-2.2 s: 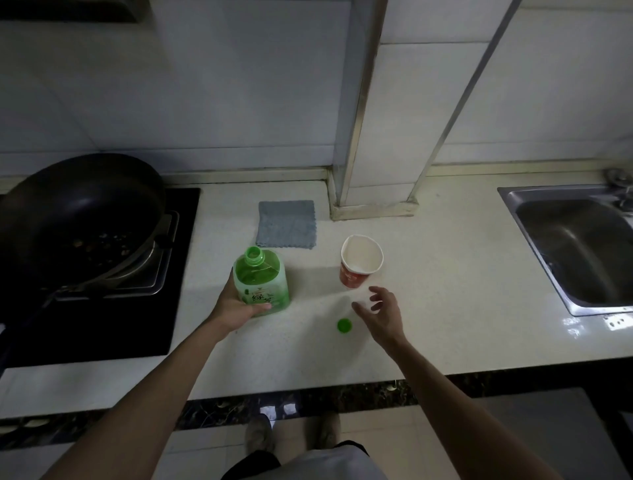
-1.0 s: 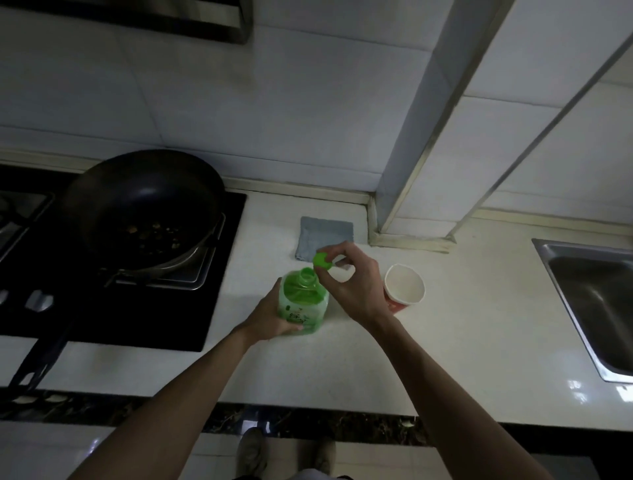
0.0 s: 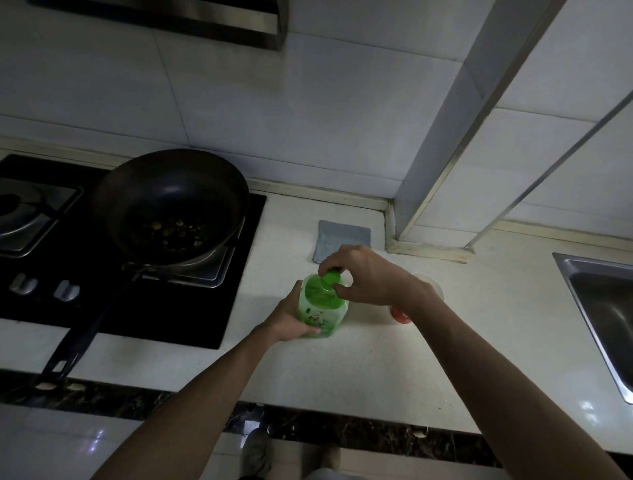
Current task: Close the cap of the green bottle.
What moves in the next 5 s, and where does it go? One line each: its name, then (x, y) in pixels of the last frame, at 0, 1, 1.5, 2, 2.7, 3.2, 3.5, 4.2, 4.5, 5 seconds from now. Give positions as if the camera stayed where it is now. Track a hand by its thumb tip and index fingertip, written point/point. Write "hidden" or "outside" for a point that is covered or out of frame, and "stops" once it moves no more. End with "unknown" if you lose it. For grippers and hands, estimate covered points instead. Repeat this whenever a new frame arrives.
right hand: (331, 285)/(319, 271) (336, 287)/(308, 271) (319, 282)/(329, 269) (332, 281)/(319, 275) (328, 291)/(316, 268) (330, 287)/(318, 268) (315, 278)/(331, 266) (311, 270)/(332, 266) (324, 286)/(325, 273) (320, 285)/(332, 271)

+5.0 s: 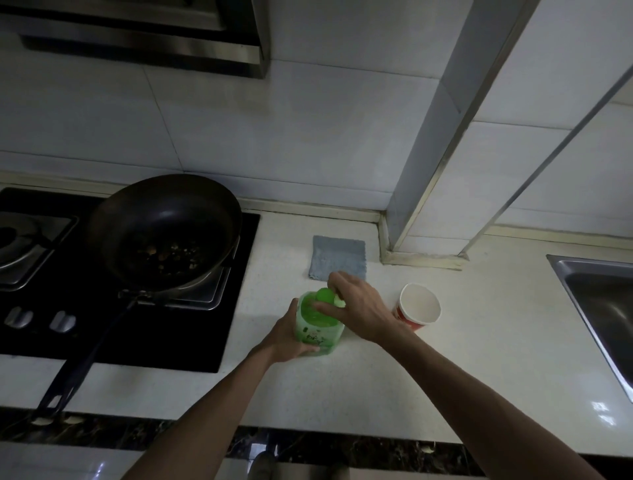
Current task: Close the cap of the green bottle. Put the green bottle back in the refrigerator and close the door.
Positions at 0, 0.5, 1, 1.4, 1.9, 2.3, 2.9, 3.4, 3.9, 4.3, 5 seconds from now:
green tea bottle: (318, 325) (318, 322) (313, 272) (263, 210) (101, 180) outside hidden hidden hidden hidden hidden
green bottle cap: (325, 296) (326, 297) (329, 230) (281, 142) (69, 59) outside hidden hidden hidden hidden hidden
left hand: (323, 351)/(311, 303) (316, 349)/(306, 303) (276, 290)/(286, 283) (220, 211)/(246, 231) (52, 205)/(108, 224) outside unknown
right hand: (314, 302)/(326, 288) (315, 338)/(322, 289) (308, 281)/(325, 234) (261, 215)/(280, 156) (93, 181)/(99, 95) outside unknown

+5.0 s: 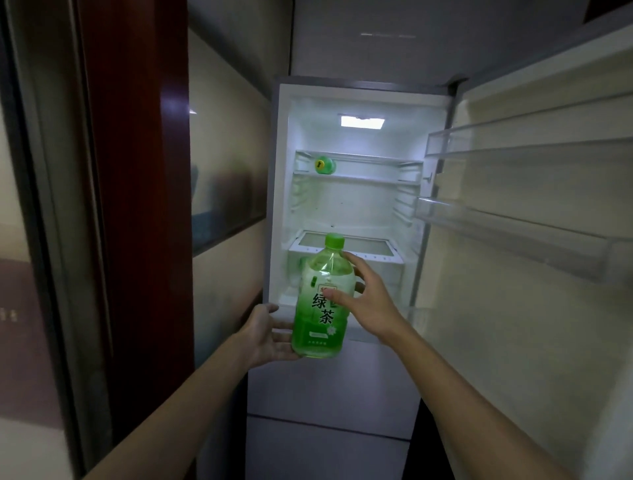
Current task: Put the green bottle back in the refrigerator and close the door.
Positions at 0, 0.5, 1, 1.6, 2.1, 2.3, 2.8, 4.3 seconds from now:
green tea bottle: (324, 302) (318, 252) (324, 235) (327, 218) stops
green bottle cap: (334, 240) (323, 208) (328, 199) (331, 188) (330, 190) stops
left hand: (278, 311)/(299, 330) (289, 265)/(301, 277) (300, 247)/(311, 258) (311, 226)/(317, 232) (310, 223)/(318, 224) (310, 223)/(318, 225) (314, 218)/(321, 226) (313, 254)/(306, 258)
right hand: (322, 290)/(337, 254) (317, 241)/(329, 218) (323, 225)/(333, 209) (327, 210)/(335, 197) (325, 209)/(332, 197) (325, 210)/(332, 197) (323, 212)/(336, 197) (353, 257)/(359, 249)

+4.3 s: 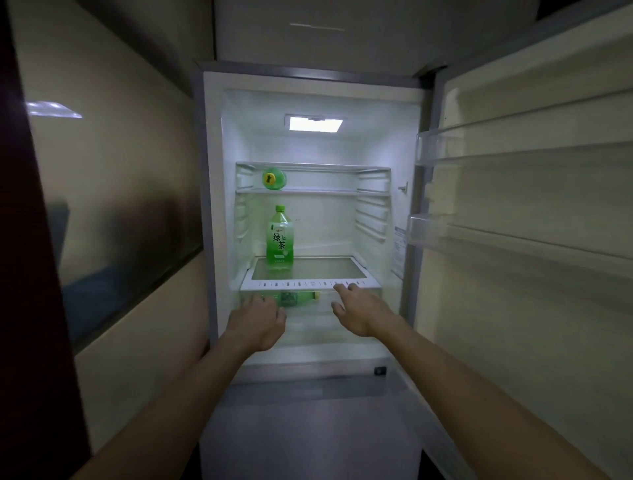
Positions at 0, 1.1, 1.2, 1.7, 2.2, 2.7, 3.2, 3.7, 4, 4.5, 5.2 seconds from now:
white refrigerator door: (529, 247) (529, 247) (529, 247) (529, 247) (529, 247) (529, 247) (529, 247) outside outside outside (546, 337)
left hand: (279, 305)/(268, 310) (257, 465)/(235, 442) outside/(230, 460) outside/(370, 462) outside outside outside outside outside outside (495, 449)/(364, 392)
right hand: (333, 301)/(338, 286) (389, 444)/(385, 395) outside/(397, 430) outside/(543, 464) outside unknown

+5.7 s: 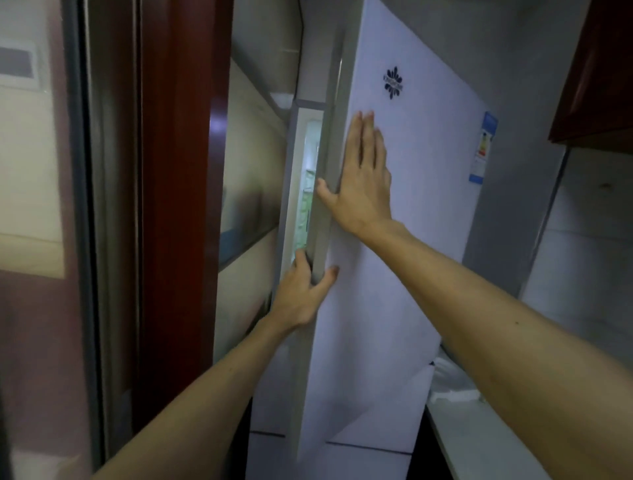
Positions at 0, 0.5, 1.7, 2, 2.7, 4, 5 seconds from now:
white refrigerator door: (391, 228) (383, 218) (351, 214) (350, 215) (371, 214) (376, 234) (376, 234)
left hand: (340, 266)/(321, 261) (291, 241)/(292, 232) (276, 225)/(280, 226) (275, 226)/(280, 228) (279, 229)/(278, 222) (319, 355)/(303, 334) outside
right hand: (317, 177)/(363, 114) (277, 178)/(300, 130) (267, 181)/(283, 151) (268, 182)/(283, 153) (292, 190)/(300, 166) (379, 355)/(381, 328) outside

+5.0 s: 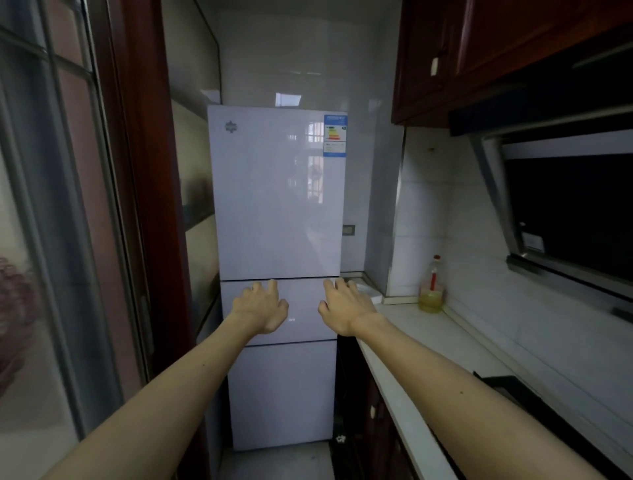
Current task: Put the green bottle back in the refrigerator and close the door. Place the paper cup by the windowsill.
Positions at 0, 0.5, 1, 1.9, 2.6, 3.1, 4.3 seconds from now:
left hand: (282, 298)/(271, 293) (318, 321)/(307, 313) (393, 363)/(381, 347) unknown
right hand: (324, 300)/(329, 287) (375, 316)/(383, 302) (471, 387)/(482, 368) unknown

